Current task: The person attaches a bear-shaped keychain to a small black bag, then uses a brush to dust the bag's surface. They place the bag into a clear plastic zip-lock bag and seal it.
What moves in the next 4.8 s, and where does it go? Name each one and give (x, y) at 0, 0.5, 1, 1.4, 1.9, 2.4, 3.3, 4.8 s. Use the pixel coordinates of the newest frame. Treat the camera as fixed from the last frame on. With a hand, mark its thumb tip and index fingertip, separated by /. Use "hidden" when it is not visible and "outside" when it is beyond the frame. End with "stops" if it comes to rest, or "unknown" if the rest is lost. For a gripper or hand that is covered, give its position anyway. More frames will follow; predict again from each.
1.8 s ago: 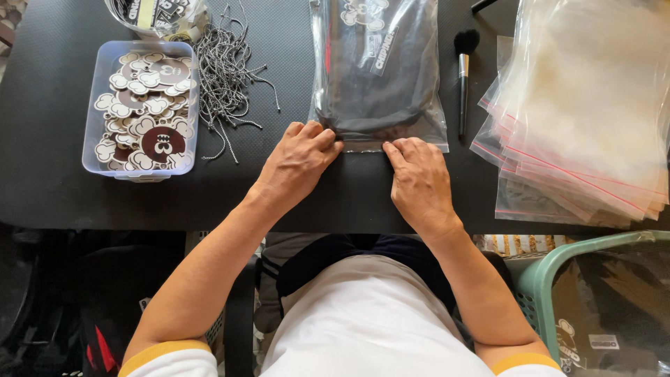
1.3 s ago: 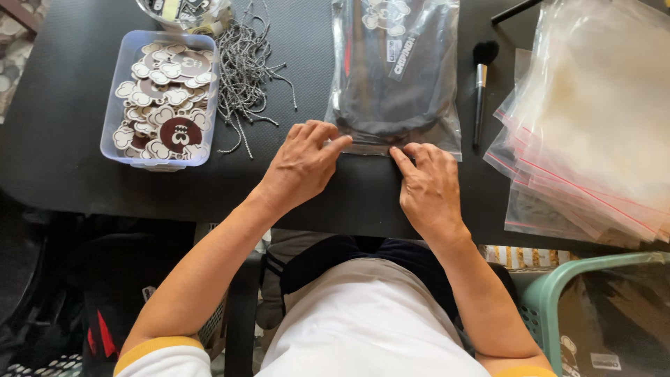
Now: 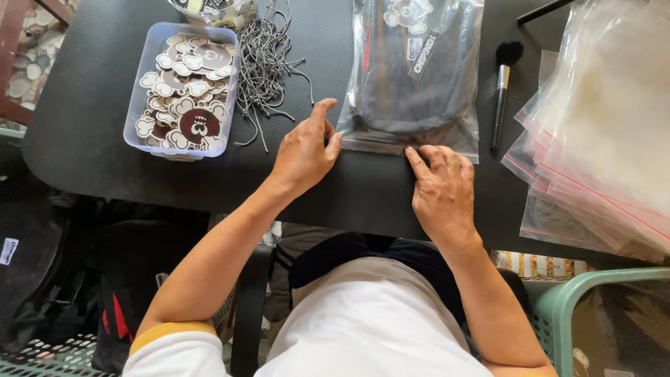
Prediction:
left hand: (336, 137)/(335, 104) (342, 138)/(336, 110) (341, 140)/(338, 109) (349, 149)/(354, 144) (349, 151)/(353, 142) (353, 159)/(358, 142) (355, 159)/(371, 144) (360, 148)/(366, 129)
right hand: (425, 176)/(408, 150) (424, 176)/(408, 151) (425, 177)/(408, 151) (424, 175)/(409, 151) (425, 175)/(409, 151) (424, 174)/(408, 150) (427, 176)/(411, 151) (458, 156)/(470, 134)

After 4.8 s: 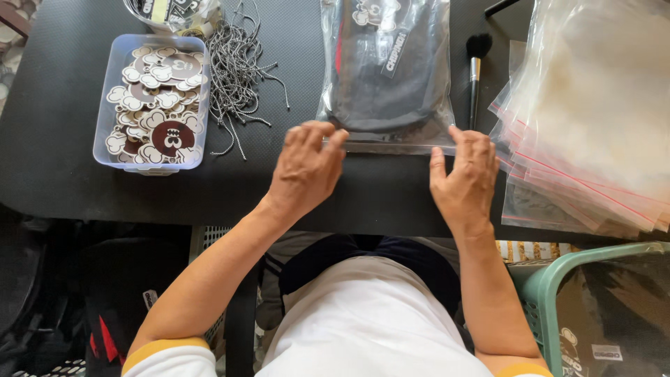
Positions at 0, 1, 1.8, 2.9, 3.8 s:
clear zip-lock bag containing a black pouch with bear keychain: (385, 65) (391, 89) (414, 156) (365, 145) (360, 147)
left hand: (339, 148)/(344, 129) (354, 155)/(345, 125) (381, 80)/(371, 32) (317, 22)/(321, 19) (393, 35)/(378, 52)
right hand: (438, 150)/(447, 126) (424, 149)/(397, 148) (503, 138)/(527, 123) (424, 18)/(418, 44) (427, 39)/(425, 25)

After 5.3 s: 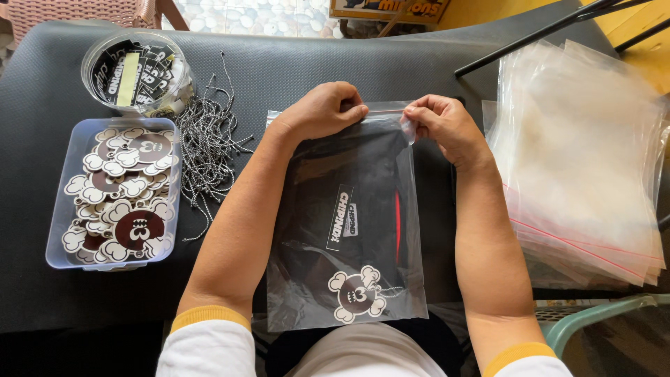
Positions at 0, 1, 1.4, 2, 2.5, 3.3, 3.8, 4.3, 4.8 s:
right hand: (406, 108)/(406, 112) (401, 111)/(402, 113) (393, 112)/(396, 93) (404, 110)/(399, 93) (402, 111)/(401, 92) (400, 111)/(401, 90) (400, 112)/(400, 90) (400, 112)/(400, 91) (399, 110)/(399, 84)

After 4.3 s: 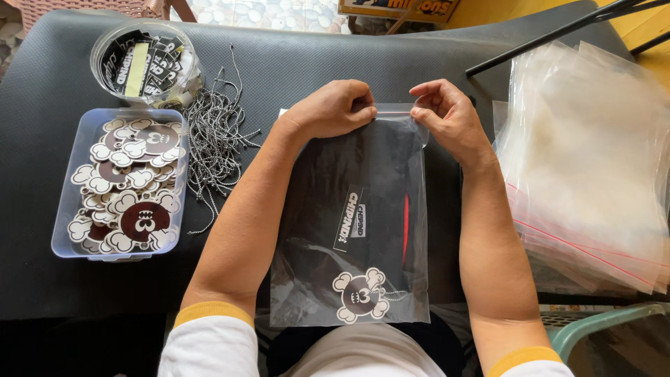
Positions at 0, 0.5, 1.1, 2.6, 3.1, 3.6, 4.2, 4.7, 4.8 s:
left hand: (374, 113)/(365, 116) (382, 114)/(369, 115) (386, 117)/(373, 119) (358, 113)/(349, 115) (358, 114)/(348, 115) (355, 114)/(342, 114) (350, 114)/(336, 115) (333, 109)/(322, 108) (321, 105)/(319, 107)
right hand: (411, 110)/(411, 89) (410, 108)/(411, 82) (401, 122)/(396, 83) (396, 123)/(390, 110) (378, 123)/(370, 100) (380, 124)/(372, 101) (381, 124)/(375, 101) (384, 124)/(379, 101) (386, 122)/(380, 102)

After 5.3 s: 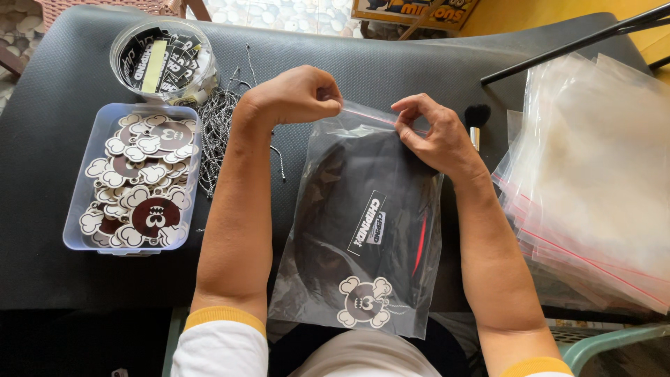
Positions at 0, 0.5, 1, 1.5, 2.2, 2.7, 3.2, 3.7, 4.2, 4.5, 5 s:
left hand: (333, 107)/(336, 112) (334, 105)/(339, 110) (333, 107)/(339, 111) (332, 103)/(335, 108) (338, 107)/(339, 110) (342, 108)/(344, 106) (342, 108)/(344, 111) (345, 113)/(349, 116) (357, 113)/(351, 116) (350, 109)/(346, 114) (363, 119)/(360, 114)

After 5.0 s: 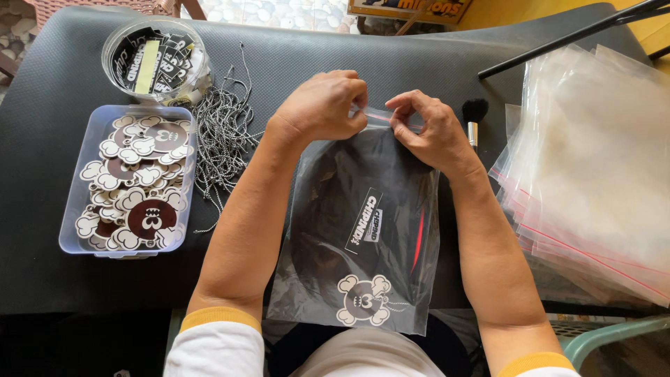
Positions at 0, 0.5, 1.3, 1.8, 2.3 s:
left hand: (359, 116)/(357, 112) (366, 115)/(351, 111) (372, 114)/(355, 113) (376, 118)/(364, 115) (378, 116)/(367, 116)

